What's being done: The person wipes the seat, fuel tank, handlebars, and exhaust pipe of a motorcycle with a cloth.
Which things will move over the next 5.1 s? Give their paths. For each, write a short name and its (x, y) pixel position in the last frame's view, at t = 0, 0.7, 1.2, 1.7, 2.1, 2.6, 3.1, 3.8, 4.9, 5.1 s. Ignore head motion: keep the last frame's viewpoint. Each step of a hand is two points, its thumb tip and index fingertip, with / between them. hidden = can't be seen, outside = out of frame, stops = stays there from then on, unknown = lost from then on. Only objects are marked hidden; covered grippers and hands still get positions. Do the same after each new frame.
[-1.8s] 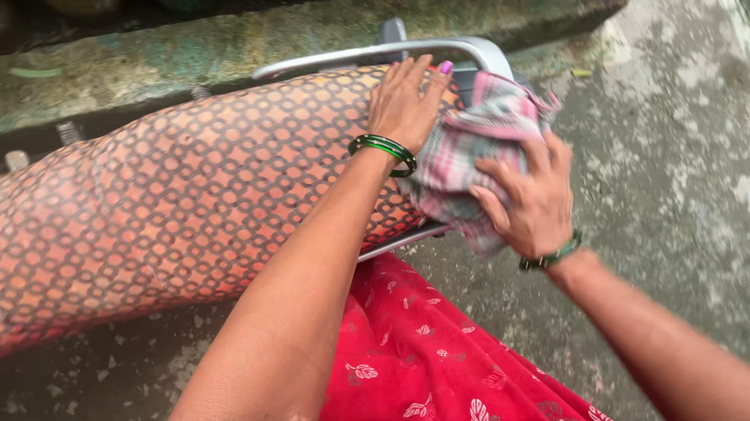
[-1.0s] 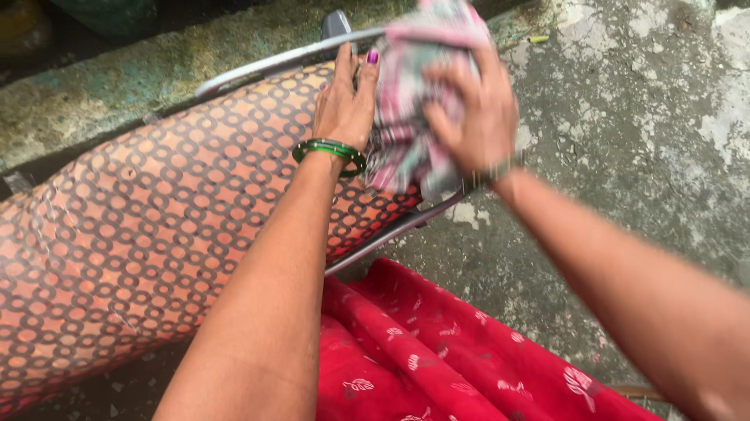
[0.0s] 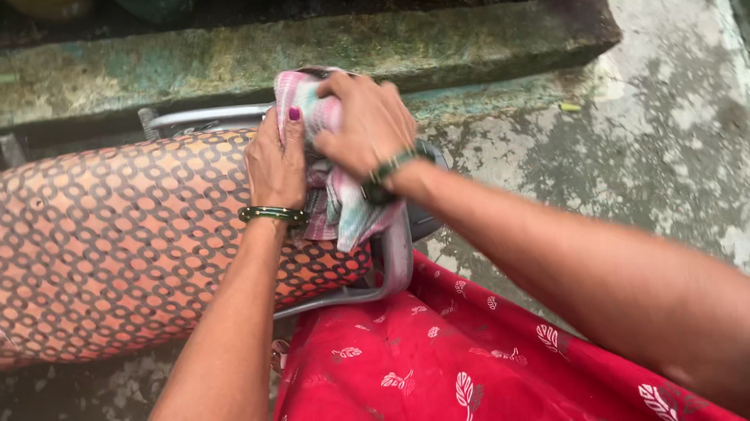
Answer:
pink and green plaid cloth: (330, 158) (338, 131) (386, 154) (368, 158) (405, 195) (388, 157) (396, 178) (396, 187) (391, 89) (275, 172)
left hand: (296, 115)/(290, 113) (307, 125)/(265, 91) (321, 118)/(299, 89) (340, 120)/(327, 111) (354, 117)/(338, 108) (357, 123)/(335, 108) (358, 123)/(334, 107) (354, 127)/(331, 109) (337, 121)/(325, 102) (255, 166)/(253, 141)
right hand: (325, 136)/(327, 92) (357, 101)/(345, 97) (404, 177)/(425, 130) (375, 143)/(373, 133) (413, 253)/(414, 222) (391, 165)/(372, 138) (396, 234)/(381, 189) (402, 245)/(394, 215) (397, 83)/(396, 37) (321, 177)/(285, 138)

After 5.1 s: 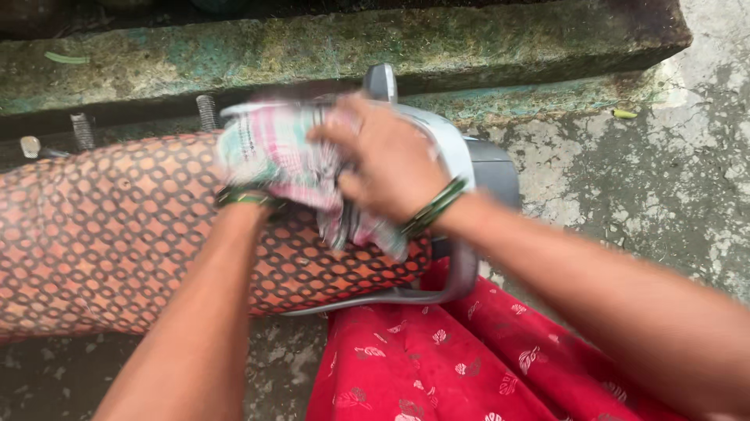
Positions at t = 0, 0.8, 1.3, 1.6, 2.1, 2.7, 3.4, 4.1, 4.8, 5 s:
pink and green plaid cloth: (305, 161) (304, 145) (225, 154) (267, 147) (203, 159) (242, 165) (244, 162) (408, 123) (434, 101) (399, 83)
left hand: (285, 154)/(284, 129) (178, 151)/(168, 138) (163, 153)/(164, 144) (146, 150)/(152, 153) (141, 153)/(139, 151) (176, 124)/(158, 112) (176, 112)/(146, 102) (363, 55)/(359, 83) (335, 103)/(343, 109) (292, 96)/(288, 112)
right hand: (351, 170)/(317, 127) (302, 126)/(312, 92) (229, 140)/(238, 105) (269, 124)/(277, 98) (208, 153)/(213, 121) (229, 139)/(222, 114) (227, 133)/(222, 118) (407, 94)/(396, 75) (412, 99)/(399, 81) (397, 75)/(380, 58)

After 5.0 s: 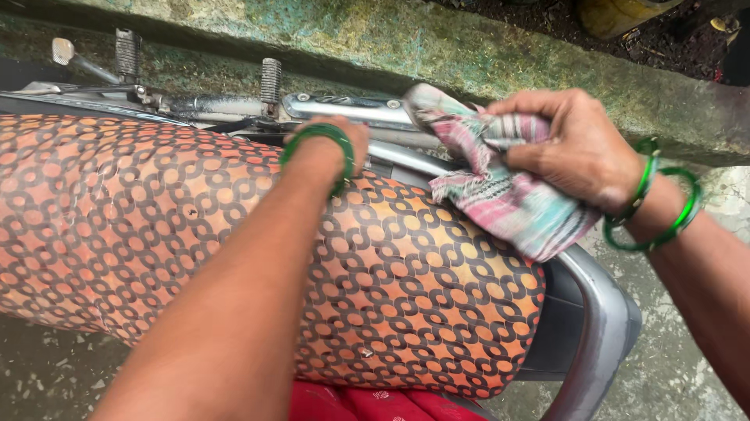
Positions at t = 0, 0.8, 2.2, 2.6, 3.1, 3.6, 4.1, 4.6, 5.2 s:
pink and green plaid cloth: (502, 175) (380, 179) (363, 154) (259, 214) (142, 176) (141, 176) (114, 175) (44, 169) (69, 162)
left hand: (362, 126)/(346, 134) (323, 71)/(314, 99) (311, 88)/(299, 86) (122, 123)/(93, 101) (94, 152)/(64, 120) (30, 146)/outside (3, 137)/outside outside outside
right hand: (505, 169)/(489, 136) (362, 155)/(323, 127) (391, 172)/(356, 145) (255, 213)/(252, 162) (153, 167)/(148, 128) (130, 155)/(143, 120) (118, 185)/(119, 136) (12, 146)/(5, 102) (21, 119)/(30, 88)

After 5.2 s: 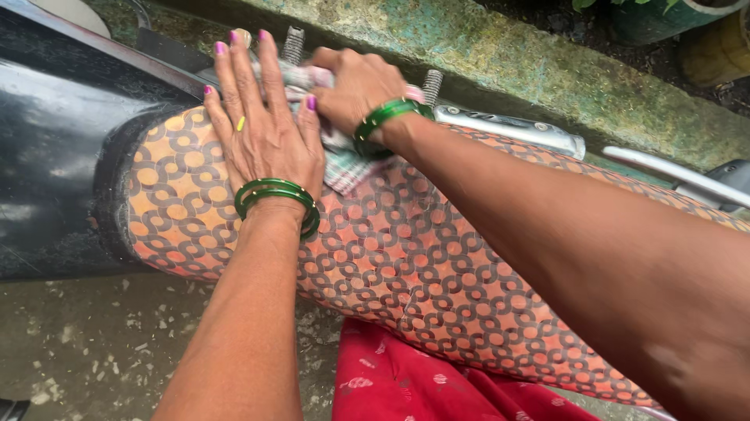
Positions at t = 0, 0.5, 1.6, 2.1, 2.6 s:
pink and green plaid cloth: (334, 134) (399, 122) (295, 81) (364, 94) (206, 44)
left hand: (308, 100)/(257, 31) (310, 78)/(243, 11) (320, 71)/(259, 9) (309, 82)/(250, 11) (332, 67)/(251, 7)
right hand: (320, 90)/(317, 62) (399, 107)/(404, 72) (291, 77)/(288, 53) (375, 84)/(349, 68) (261, 74)/(241, 44)

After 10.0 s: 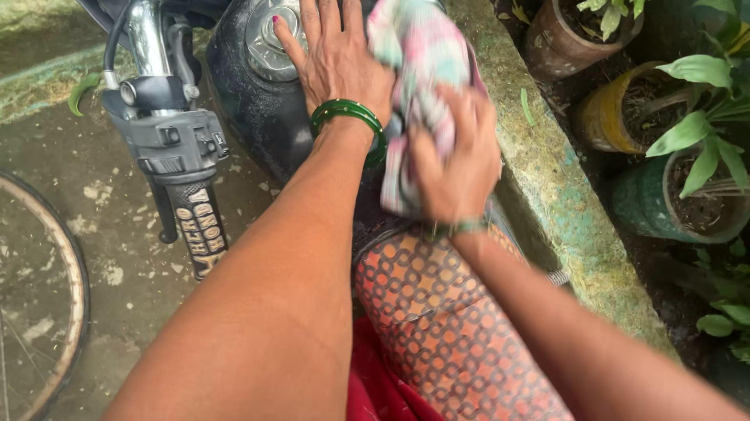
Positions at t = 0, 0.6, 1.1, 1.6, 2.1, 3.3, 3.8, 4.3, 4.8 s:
pink and green plaid cloth: (422, 88) (408, 29) (400, 36) (399, 39) (390, 11) (413, 3) outside (443, 56) (437, 44)
left hand: (368, 58)/(346, 1) (380, 48)/outside (387, 60)/(362, 26) (375, 57)/(359, 10) (380, 64)/(358, 3) (383, 42)/outside (411, 68)/(380, 4) (414, 62)/outside (409, 65)/outside
right hand: (415, 129)/(435, 91) (400, 1)/outside (410, 43)/(416, 10) (393, 25)/(403, 11) outside outside outside (445, 43)/(437, 49) (440, 43)/(434, 48)

